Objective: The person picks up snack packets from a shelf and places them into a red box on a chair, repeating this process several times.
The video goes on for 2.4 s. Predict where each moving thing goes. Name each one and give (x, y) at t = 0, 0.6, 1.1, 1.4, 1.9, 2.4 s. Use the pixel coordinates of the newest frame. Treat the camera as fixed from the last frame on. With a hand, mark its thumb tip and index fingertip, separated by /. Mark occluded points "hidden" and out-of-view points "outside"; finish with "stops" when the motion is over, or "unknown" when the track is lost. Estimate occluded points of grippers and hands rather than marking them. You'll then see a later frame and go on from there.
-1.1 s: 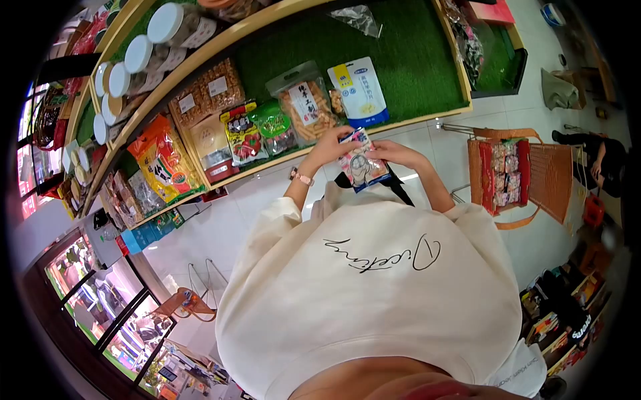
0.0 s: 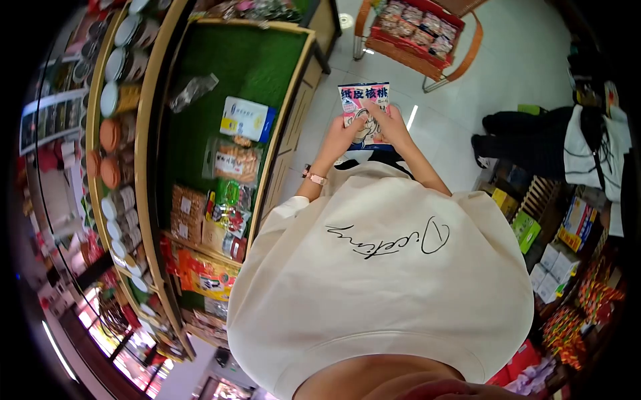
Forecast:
blue and pink walnut snack packet: (366, 116) (449, 58) (437, 20) (422, 4) (413, 10) (417, 10)
left hand: (363, 118)/(364, 122) (446, 46)/(442, 56) (432, 20)/(432, 25) outside/(419, 8) (411, 7)/(404, 12) (414, 8)/(406, 12)
right hand: (368, 105)/(364, 111) (455, 48)/(448, 55) (444, 15)/(443, 24) (428, 10)/(429, 14) (417, 15)/(419, 19) (419, 10)/(420, 16)

